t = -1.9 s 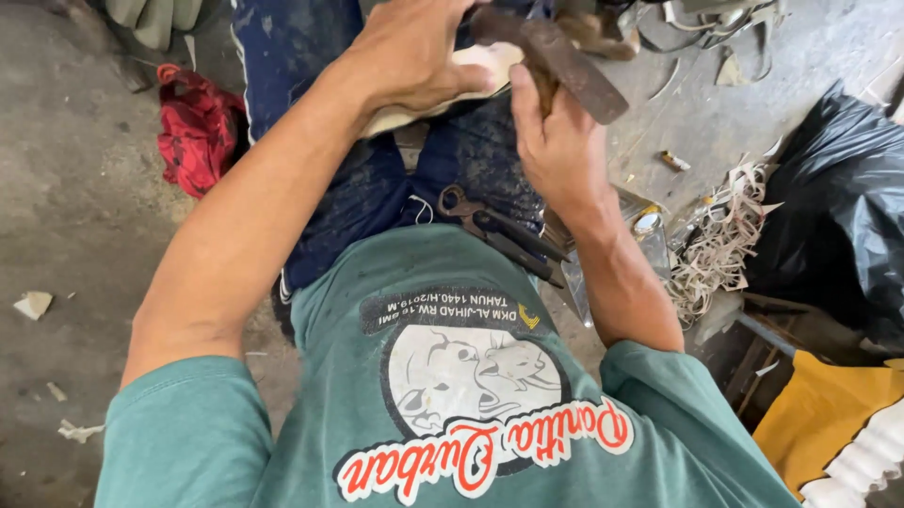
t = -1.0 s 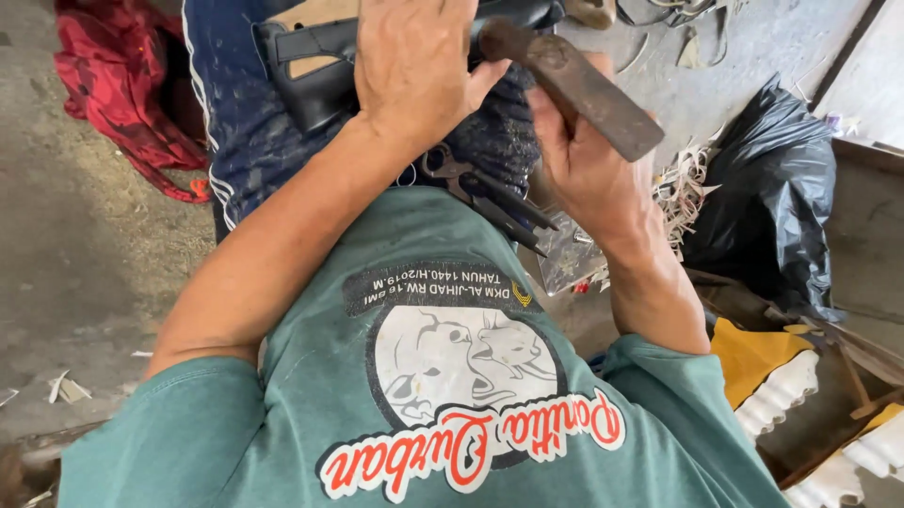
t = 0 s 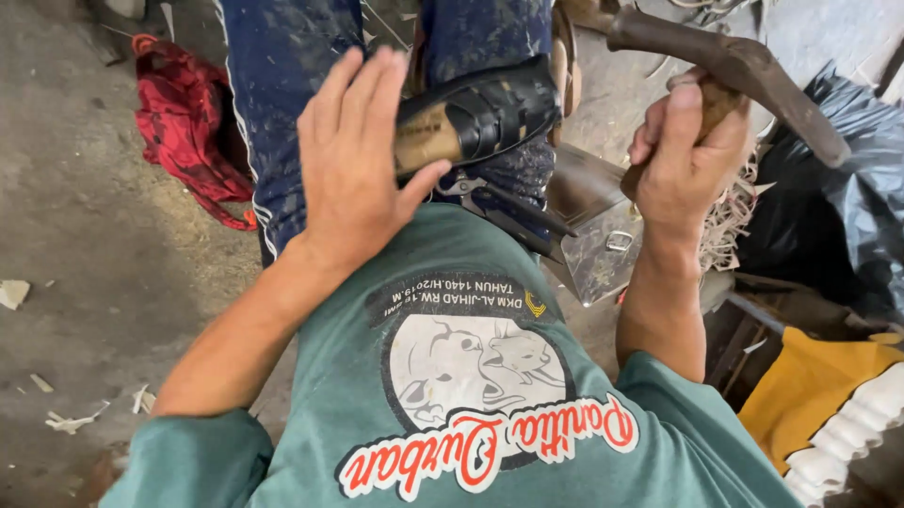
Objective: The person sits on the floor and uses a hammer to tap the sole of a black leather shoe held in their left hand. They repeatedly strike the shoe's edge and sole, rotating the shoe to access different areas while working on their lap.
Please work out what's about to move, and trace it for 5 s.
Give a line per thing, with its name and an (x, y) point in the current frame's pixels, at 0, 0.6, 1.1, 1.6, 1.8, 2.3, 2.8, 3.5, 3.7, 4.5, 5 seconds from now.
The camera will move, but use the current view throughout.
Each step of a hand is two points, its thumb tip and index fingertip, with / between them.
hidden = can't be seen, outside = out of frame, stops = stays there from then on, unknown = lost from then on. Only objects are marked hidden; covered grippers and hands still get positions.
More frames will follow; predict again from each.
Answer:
black leather shoe on a wooden last: (431, 130) (414, 24) (405, 37) (377, 18) (380, 21) (397, 40) (424, 34) outside outside outside outside
cobbler's hammer with wooden handle: (727, 78) (659, 66) hidden hidden hidden hidden hidden hidden hidden hidden hidden
metal pincers with black handles: (501, 209) (501, 209) (501, 209) (501, 209) (501, 209) (545, 189) outside (439, 132) (454, 130) (449, 135) (432, 132)
left hand: (451, 159)/(397, 62) (427, 55)/(399, 7) (449, 149)/(438, 144) outside outside (345, 23)/(435, 15) (420, 43)/outside (374, 12)/outside (405, 34)/outside (376, 52)/outside (373, 39)/outside
right hand: (690, 89)/(678, 88) (625, 79)/(609, 72) unknown

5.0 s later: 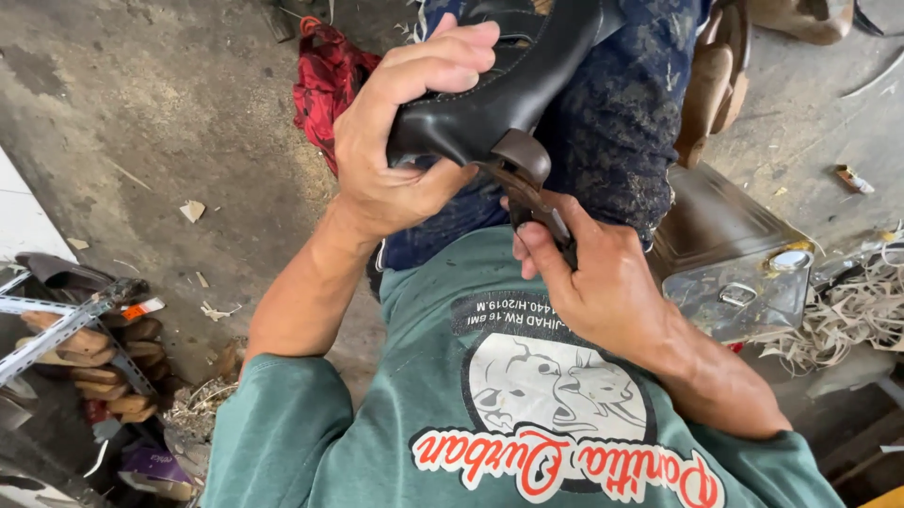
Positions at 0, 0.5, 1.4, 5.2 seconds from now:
black leather shoe on a wooden last: (508, 82) (503, 58) (464, 64) hidden
metal pincers with black handles: (530, 195) (530, 170) (480, 150) (497, 135)
left hand: (482, 129)/(468, 79) (469, 102)/(449, 41) (416, 98)/(413, 49) unknown
right hand: (532, 231)/(522, 215) (529, 208)/(523, 189) (499, 179)/(492, 163) (503, 156)/(515, 162)

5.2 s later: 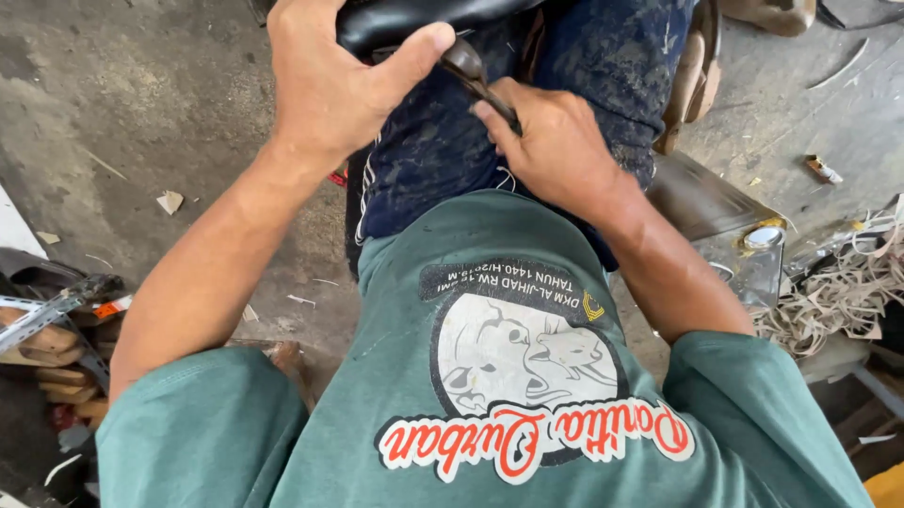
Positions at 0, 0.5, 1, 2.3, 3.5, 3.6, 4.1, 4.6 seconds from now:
black leather shoe on a wooden last: hidden (519, 42) (517, 34) (526, 36) (506, 29) (502, 19) (489, 16) outside
cobbler's hammer with wooden handle: hidden hidden hidden (721, 1) (576, 1) (560, 6) (781, 31) (798, 111)
metal pincers with black handles: (483, 90) (598, 217) stops

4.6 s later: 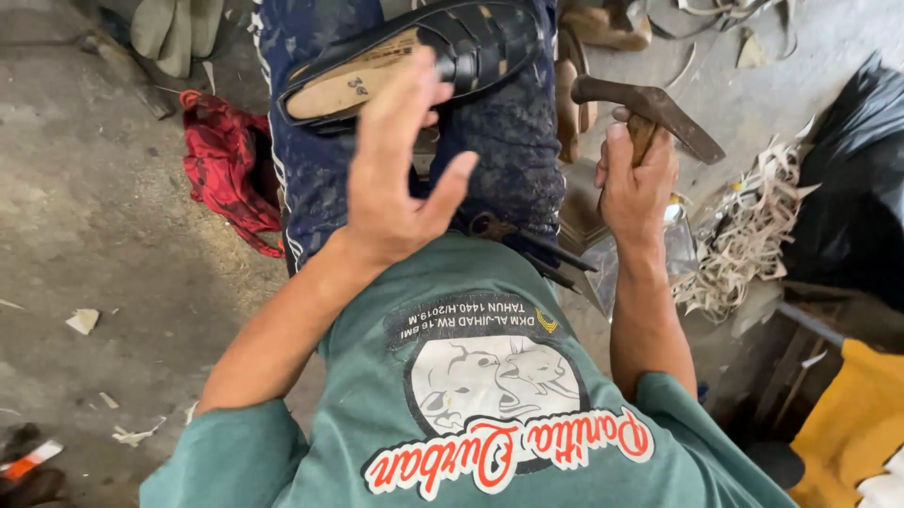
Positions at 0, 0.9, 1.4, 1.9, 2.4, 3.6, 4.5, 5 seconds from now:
black leather shoe on a wooden last: (410, 63) (426, 77) (432, 71) (418, 78) (384, 50) (411, 95) (419, 92) (417, 89)
cobbler's hammer with wooden handle: (646, 116) (512, 16) (554, 153) hidden hidden hidden hidden hidden
metal pincers with black handles: (525, 246) (525, 246) (525, 246) (525, 246) (525, 246) (551, 229) (551, 171) (548, 175)
left hand: (470, 148)/(427, 76) (446, 115)/(427, 84) (445, 101)/(425, 61) (468, 186)/(465, 176) (321, 37)/outside (350, 62)/(417, 45) (364, 65)/(448, 34) (375, 69)/(451, 52)
right hand: (619, 123)/(613, 120) (518, 17)/(564, 40) (526, 161)/(533, 154) unknown

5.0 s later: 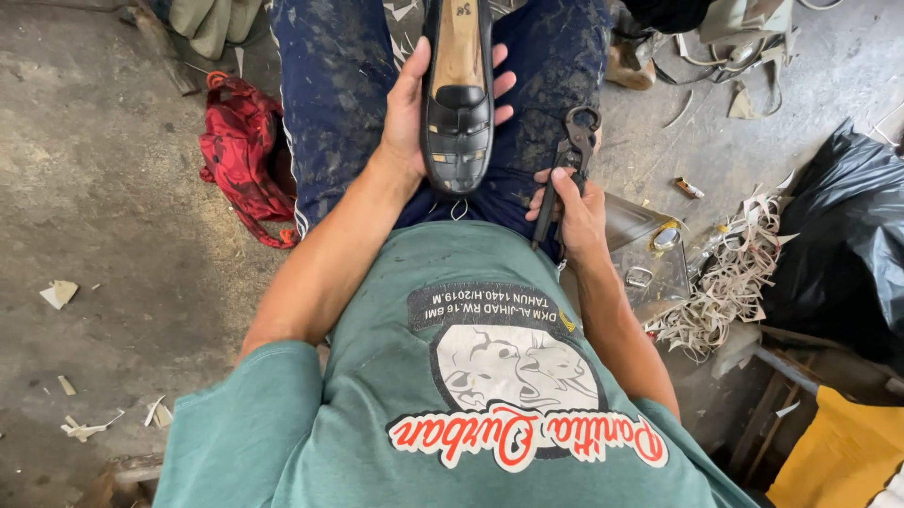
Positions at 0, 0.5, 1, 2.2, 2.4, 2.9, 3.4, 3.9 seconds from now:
black leather shoe on a wooden last: (458, 73) (468, 90) (497, 93) (532, 114) (525, 97) (539, 81) (537, 99) (523, 47)
metal pincers with black handles: (568, 169) (569, 127) (587, 120) (613, 158) (620, 144) (609, 92) (638, 142) (589, 106)
left hand: (423, 47)/(492, 44) (464, 29)/(421, 18) (515, 78)/(496, 22) (556, 128)/(563, 71) (551, 120)/(539, 39) (538, 114)/(567, 37) (560, 128)/(563, 61) (531, 69)/(540, 2)
right hand: (557, 170)/(536, 180) (557, 152)/(548, 166) (571, 159)/(559, 171) (614, 210)/(634, 197) (618, 192)/(616, 175) (614, 143)/(566, 148) (666, 202)/(645, 156) (588, 161)/(567, 151)

